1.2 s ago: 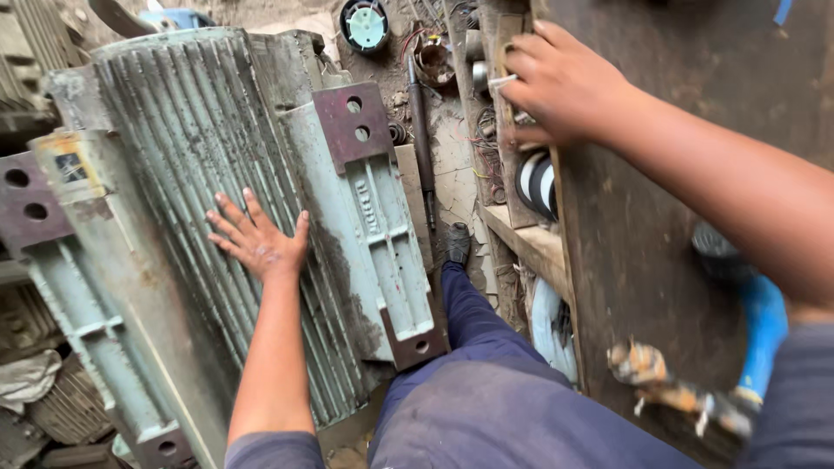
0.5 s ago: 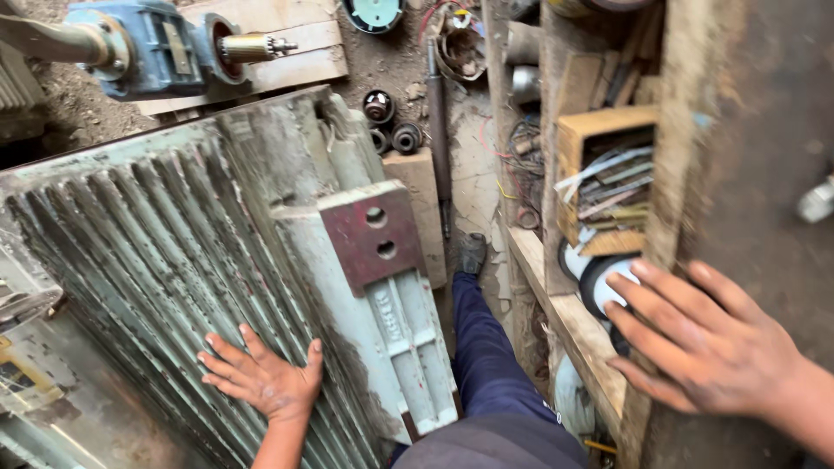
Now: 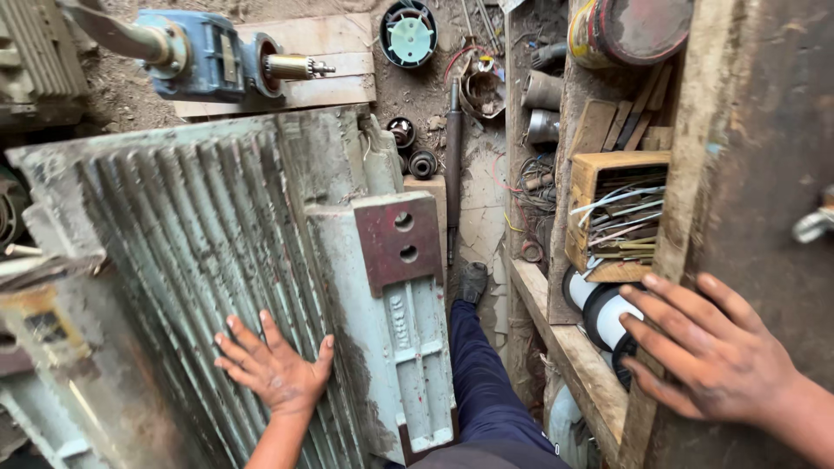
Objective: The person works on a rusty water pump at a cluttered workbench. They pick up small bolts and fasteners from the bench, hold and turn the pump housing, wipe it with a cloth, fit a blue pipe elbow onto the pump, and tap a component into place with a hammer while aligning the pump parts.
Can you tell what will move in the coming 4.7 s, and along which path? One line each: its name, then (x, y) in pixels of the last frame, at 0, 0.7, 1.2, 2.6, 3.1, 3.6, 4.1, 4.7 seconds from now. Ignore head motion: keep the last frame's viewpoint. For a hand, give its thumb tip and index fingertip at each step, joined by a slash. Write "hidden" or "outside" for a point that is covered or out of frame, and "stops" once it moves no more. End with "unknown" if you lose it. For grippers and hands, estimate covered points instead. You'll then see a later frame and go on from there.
left hand: (329, 336)/(259, 314) (348, 318)/(282, 281) outside outside outside outside outside outside
right hand: (633, 360)/(629, 315) (569, 345)/(590, 296) outside outside outside outside outside outside

